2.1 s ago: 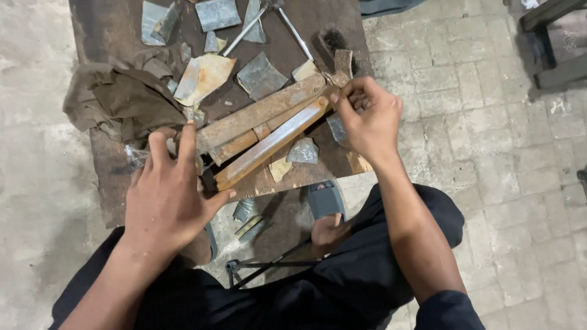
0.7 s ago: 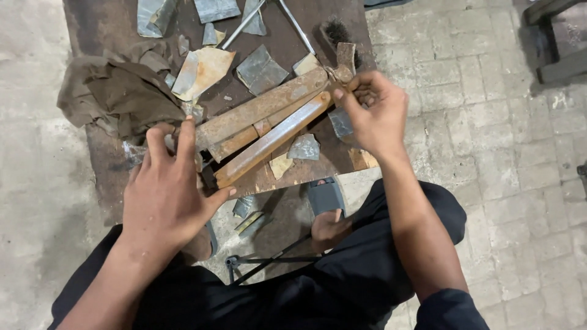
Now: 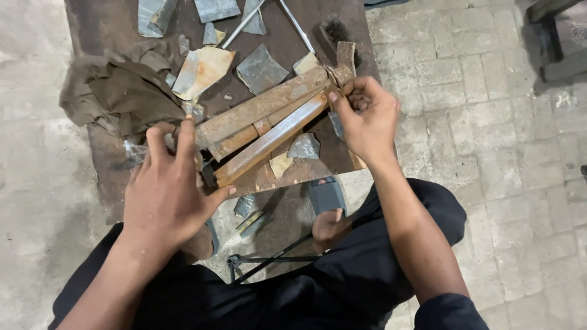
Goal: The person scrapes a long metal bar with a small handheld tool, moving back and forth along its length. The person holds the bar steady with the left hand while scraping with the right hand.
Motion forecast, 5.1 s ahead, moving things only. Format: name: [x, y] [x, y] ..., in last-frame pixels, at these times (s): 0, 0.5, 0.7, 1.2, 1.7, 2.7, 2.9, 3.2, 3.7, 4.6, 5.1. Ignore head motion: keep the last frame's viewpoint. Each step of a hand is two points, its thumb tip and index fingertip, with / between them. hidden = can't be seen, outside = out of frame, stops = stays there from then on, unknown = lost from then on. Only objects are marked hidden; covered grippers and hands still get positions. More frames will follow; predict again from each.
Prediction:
small folded sandpaper piece: [338, 90] [342, 81] [337, 88] [341, 83] [338, 82] [341, 84] [342, 77] [345, 93] [338, 89] [340, 82] [327, 95]
left hand: [234, 193]/[191, 124] [236, 194]/[191, 125] [236, 193]/[190, 123] [233, 195]/[190, 125] [235, 196]/[189, 124] [234, 195]/[190, 119] [234, 192]/[190, 119] [236, 194]/[191, 120] [235, 194]/[190, 118] [231, 193]/[189, 112] [230, 190]/[186, 111]
right hand: [334, 92]/[343, 98] [338, 82]/[347, 87] [334, 91]/[342, 96] [338, 87]/[343, 91] [334, 85]/[341, 88] [337, 87]/[341, 92] [337, 80]/[347, 88] [340, 94]/[353, 102] [334, 89]/[345, 96] [335, 82]/[346, 88] [325, 95]/[326, 98]

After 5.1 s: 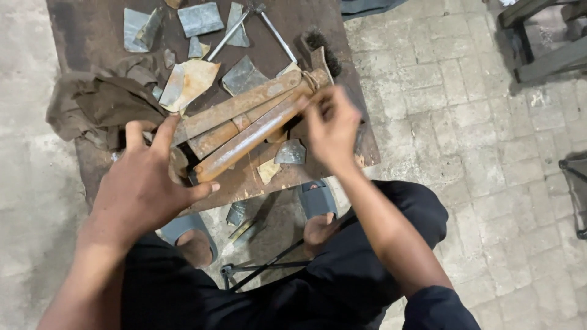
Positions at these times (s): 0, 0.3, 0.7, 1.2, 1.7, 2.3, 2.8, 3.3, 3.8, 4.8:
rusty folded metal bar stand: [242, 122] [244, 122] [243, 123] [244, 123] [244, 123] [244, 125] [243, 125] [243, 125] [249, 129] [251, 130]
small folded sandpaper piece: [310, 98] [324, 87] [309, 101] [321, 88] [313, 98] [331, 89] [315, 99] [320, 86] [327, 87] [329, 89]
left hand: [219, 191]/[175, 116] [218, 191]/[175, 116] [218, 191]/[175, 117] [216, 190]/[176, 119] [218, 191]/[176, 116] [220, 192]/[177, 118] [218, 194]/[175, 120] [217, 195]/[178, 119] [223, 194]/[182, 127] [225, 197]/[185, 124]
right hand: [309, 99]/[309, 101] [319, 88]/[323, 93] [311, 99]/[314, 104] [319, 87]/[326, 95] [310, 99]/[316, 106] [327, 89]/[337, 97] [312, 99]/[320, 107] [316, 86]/[326, 93] [323, 87]/[332, 95] [325, 89]/[336, 98]

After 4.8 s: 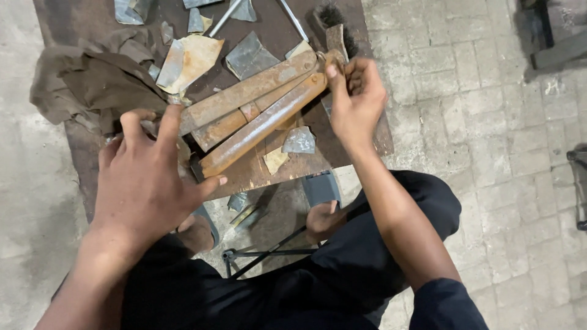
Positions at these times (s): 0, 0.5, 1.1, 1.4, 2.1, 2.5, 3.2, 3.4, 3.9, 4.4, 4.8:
small folded sandpaper piece: [337, 66] [334, 71] [334, 66] [335, 64] [329, 71] [328, 76] [328, 73] [332, 64] [330, 74] [335, 61] [334, 71]
right hand: [333, 66]/[344, 77] [329, 70]/[339, 78] [329, 64]/[339, 76] [328, 63]/[339, 73] [323, 71]/[333, 82] [323, 74]/[333, 81] [321, 76]/[332, 80] [326, 66]/[336, 74] [323, 78]/[337, 87] [328, 62]/[339, 69] [326, 68]/[338, 80]

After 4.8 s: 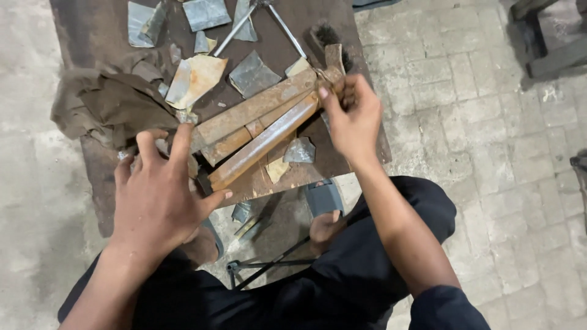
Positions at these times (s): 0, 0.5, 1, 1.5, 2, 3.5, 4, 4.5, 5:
small folded sandpaper piece: [330, 88] [338, 77] [373, 68] [370, 71] [357, 79] [322, 104] [341, 79] stops
right hand: [323, 86]/[334, 96] [337, 76]/[343, 86] [367, 65]/[379, 74] [364, 70]/[377, 78] [353, 78]/[365, 87] [315, 107]/[330, 113] [337, 78]/[344, 87] [337, 80]/[346, 85] [339, 84]/[350, 93]

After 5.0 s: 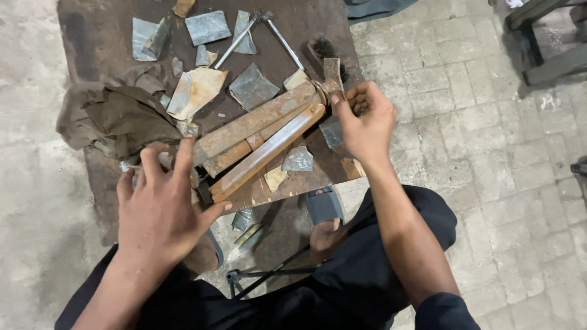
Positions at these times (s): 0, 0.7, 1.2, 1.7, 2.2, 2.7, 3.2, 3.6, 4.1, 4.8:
small folded sandpaper piece: [340, 95] [328, 102] [326, 98] [326, 93] [324, 97] [326, 105] [325, 97] [325, 104] [325, 96] [326, 96]
right hand: [337, 96]/[347, 105] [322, 104]/[332, 111] [319, 101]/[332, 107] [320, 93]/[333, 100] [316, 99]/[330, 104] [320, 108]/[333, 113] [318, 99]/[329, 106] [319, 106]/[329, 113] [319, 98]/[331, 105] [321, 97]/[331, 103]

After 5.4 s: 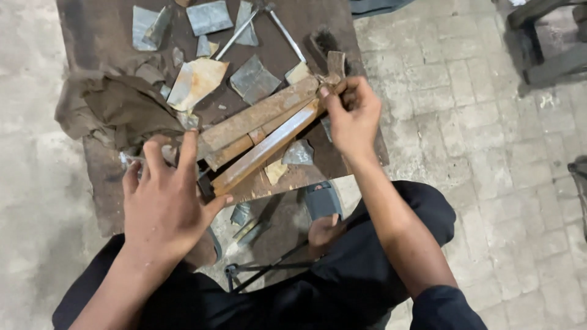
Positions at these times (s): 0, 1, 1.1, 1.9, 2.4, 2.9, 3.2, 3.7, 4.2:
right hand: [326, 89]/[336, 97] [325, 93]/[330, 99] [325, 95]/[331, 100] [325, 99]/[330, 107] [326, 94]/[332, 103] [330, 89]/[336, 97] [328, 92]/[334, 100] [329, 88]/[337, 98] [329, 94]/[332, 101]

